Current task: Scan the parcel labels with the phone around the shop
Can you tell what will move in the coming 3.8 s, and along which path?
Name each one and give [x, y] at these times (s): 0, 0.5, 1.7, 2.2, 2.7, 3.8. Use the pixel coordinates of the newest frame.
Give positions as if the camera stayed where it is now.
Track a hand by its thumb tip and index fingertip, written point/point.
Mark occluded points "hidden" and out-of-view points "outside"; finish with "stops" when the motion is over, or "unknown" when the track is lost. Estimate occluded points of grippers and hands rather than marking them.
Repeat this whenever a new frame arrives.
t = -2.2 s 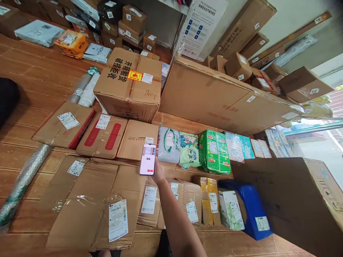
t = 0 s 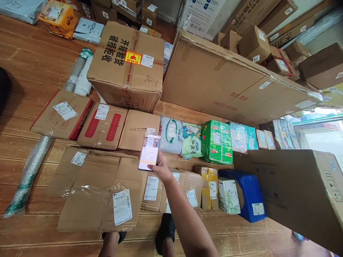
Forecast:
smartphone: [150, 153] [157, 183] [56, 202] [53, 120] [61, 114] hidden
left hand: [118, 222]/[124, 216] [105, 218]/[115, 218] [18, 249]/[37, 234] unknown
right hand: [147, 166]/[151, 147] [152, 209]/[162, 168] [62, 198]/[72, 182] [58, 112]/[56, 117] [68, 107]/[62, 110] unknown

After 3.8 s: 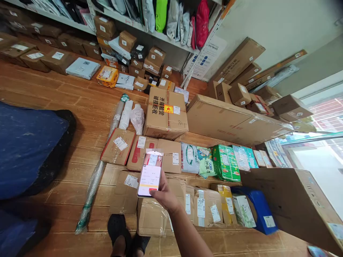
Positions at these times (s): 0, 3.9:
smartphone: [151, 175] [134, 150]
left hand: [123, 233]/[126, 234] [113, 180]/[113, 181]
right hand: [149, 193]/[153, 165] [132, 154]/[138, 146]

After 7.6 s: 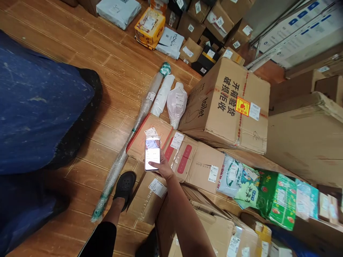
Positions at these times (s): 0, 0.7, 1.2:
smartphone: [153, 153] [154, 152] [154, 165]
right hand: [148, 163]/[153, 148] [150, 163]/[154, 147] [151, 184]/[157, 156]

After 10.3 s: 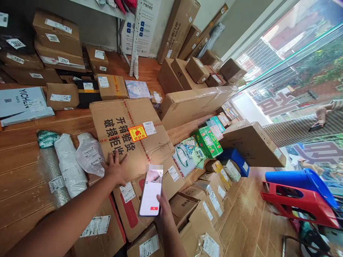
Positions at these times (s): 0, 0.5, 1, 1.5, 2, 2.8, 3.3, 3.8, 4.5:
smartphone: [151, 193] [151, 141] [152, 134] [153, 133] [153, 133] [154, 142] [153, 144] [160, 153] [162, 163]
right hand: [156, 194]/[154, 182] [158, 136]/[148, 138] [159, 128]/[151, 130] [161, 127]/[152, 130] [160, 127]/[152, 129] [151, 152]/[156, 139] [153, 154]/[156, 139] [159, 161]/[163, 146] [161, 170]/[166, 157]

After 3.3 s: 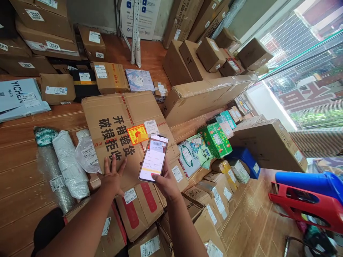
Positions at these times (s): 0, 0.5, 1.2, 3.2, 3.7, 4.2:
smartphone: [153, 158] [161, 170] [164, 182] hidden hidden [141, 180]
right hand: [152, 176]/[157, 150] [159, 185]/[166, 159] [162, 196]/[169, 170] unknown

